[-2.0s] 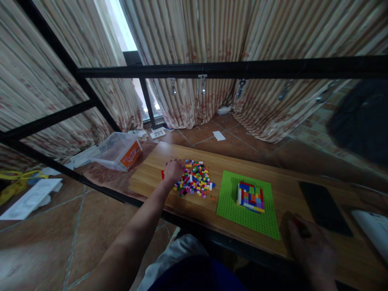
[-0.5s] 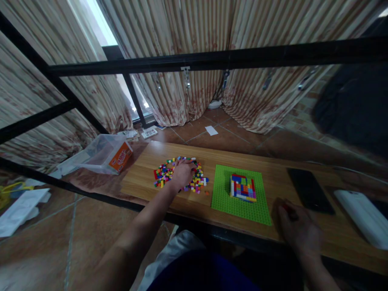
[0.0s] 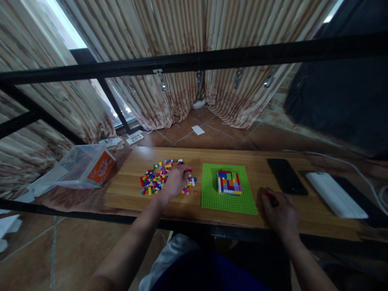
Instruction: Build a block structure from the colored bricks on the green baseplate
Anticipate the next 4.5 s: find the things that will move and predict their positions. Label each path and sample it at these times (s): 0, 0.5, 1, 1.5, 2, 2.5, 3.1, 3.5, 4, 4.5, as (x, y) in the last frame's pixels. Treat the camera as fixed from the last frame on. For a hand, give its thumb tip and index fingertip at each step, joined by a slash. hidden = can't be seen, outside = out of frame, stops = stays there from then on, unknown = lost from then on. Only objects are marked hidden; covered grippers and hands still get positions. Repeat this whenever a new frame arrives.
long red brick: (270, 196) (269, 194) (270, 194) (268, 192) (229, 183) (234, 181) stops
small red brick: (190, 171) (216, 171) (220, 178) (215, 194) (204, 201) (204, 201) hidden hidden hidden hidden
left hand: (188, 172)/(192, 171) (216, 171)/(220, 171) (221, 179)/(224, 180) (212, 195)/(215, 196) (201, 203)/(206, 202) stops
right hand: (264, 195)/(267, 192) (267, 196)/(267, 190) (268, 197)/(268, 190) (269, 195)/(268, 192) (228, 185)/(229, 182) (234, 182)/(236, 181) (233, 181)/(232, 179) (234, 182)/(231, 180) (234, 184)/(230, 182) (236, 182)/(232, 180)

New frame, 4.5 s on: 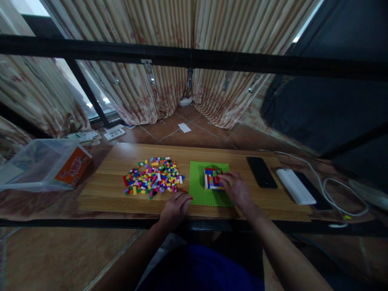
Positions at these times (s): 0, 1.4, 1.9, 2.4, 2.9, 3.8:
small light green brick: hidden hidden hidden (162, 177) (160, 176) (220, 173)
left hand: (189, 200)/(193, 199) (188, 203)/(191, 196) (193, 214)/(193, 211) (195, 214)/(197, 208) unknown
right hand: (222, 179)/(218, 178) (210, 197)/(207, 195) (185, 184)/(182, 185) (157, 178)/(162, 178) (160, 177)/(161, 179) (223, 173)/(219, 174)

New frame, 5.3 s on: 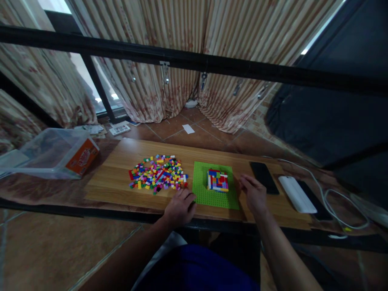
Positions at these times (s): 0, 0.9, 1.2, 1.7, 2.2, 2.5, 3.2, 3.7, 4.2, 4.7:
white brick: (184, 178) (184, 178) (185, 178) (189, 177) (187, 175) (181, 176) (207, 169) (228, 168) (223, 174) (223, 174)
right hand: (241, 178)/(241, 175) (187, 180)/(184, 176) (186, 181)/(185, 178) (189, 177)/(188, 176) (189, 174)/(188, 174) (184, 176)/(183, 175) (210, 171)/(209, 169) (230, 170)/(230, 169) (224, 173)/(223, 174) (223, 172)/(224, 172)

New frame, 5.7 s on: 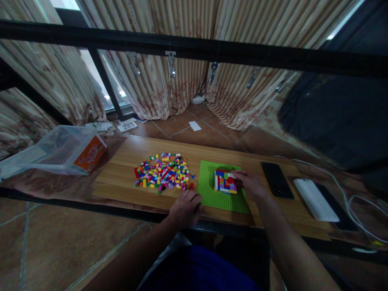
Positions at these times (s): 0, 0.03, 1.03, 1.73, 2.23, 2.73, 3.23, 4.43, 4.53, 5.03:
small blue brick: (193, 177) (193, 177) (193, 177) (193, 177) (191, 178) (228, 166) (227, 171) hidden hidden hidden
right hand: (231, 174)/(231, 174) (231, 174)/(231, 173) (233, 170)/(234, 174) (230, 171)/(229, 170) (193, 179)/(190, 180) (228, 168)/(225, 165) (232, 172)/(226, 172) (238, 167)/(238, 167) (241, 166)/(241, 168) (195, 184)/(190, 185)

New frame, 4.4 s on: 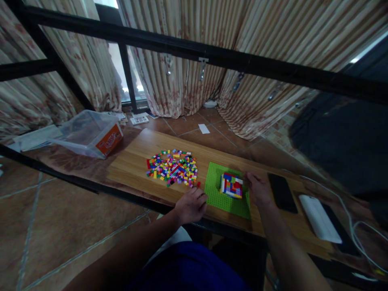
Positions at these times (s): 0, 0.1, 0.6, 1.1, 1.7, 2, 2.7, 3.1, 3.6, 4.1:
small red brick: (199, 184) (199, 184) (199, 185) (198, 184) (222, 173) (249, 175) (241, 178) (241, 178) hidden hidden
left hand: (206, 205)/(207, 202) (206, 206)/(207, 203) (206, 208)/(206, 206) (205, 208)/(206, 206) (205, 207)/(207, 205) (205, 206)/(207, 204) (205, 206)/(207, 204) (205, 206)/(207, 204) (205, 205)/(207, 204) (206, 212)/(205, 211)
right hand: (246, 173)/(246, 174) (249, 173)/(249, 174) (203, 183)/(198, 183) (199, 183)/(197, 185) (222, 174)/(219, 174) (251, 177)/(248, 176) (242, 178)/(238, 179) (239, 178)/(239, 178) (253, 178)/(252, 180) (231, 191)/(229, 191)

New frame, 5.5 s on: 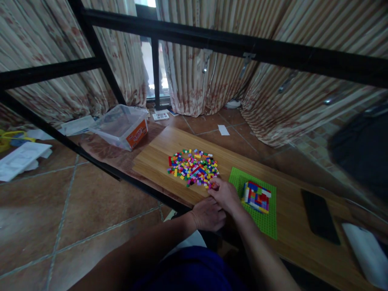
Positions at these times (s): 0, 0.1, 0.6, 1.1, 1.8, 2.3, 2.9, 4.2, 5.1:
magenta brick: (212, 186) (212, 186) (216, 186) (277, 212) (269, 201) (259, 192) (259, 192) (261, 193) (258, 189)
left hand: (225, 222)/(221, 218) (224, 222)/(220, 218) (221, 219)/(223, 214) (224, 214)/(224, 214) (224, 214)/(224, 214) (224, 215)/(224, 214) stops
right hand: (210, 190)/(208, 185) (211, 190)/(208, 186) (212, 188)/(212, 185) (275, 211)/(275, 210) (264, 199)/(264, 199) (257, 195)/(255, 192) (257, 192)/(258, 195) (262, 191)/(263, 197) (259, 188)/(262, 189)

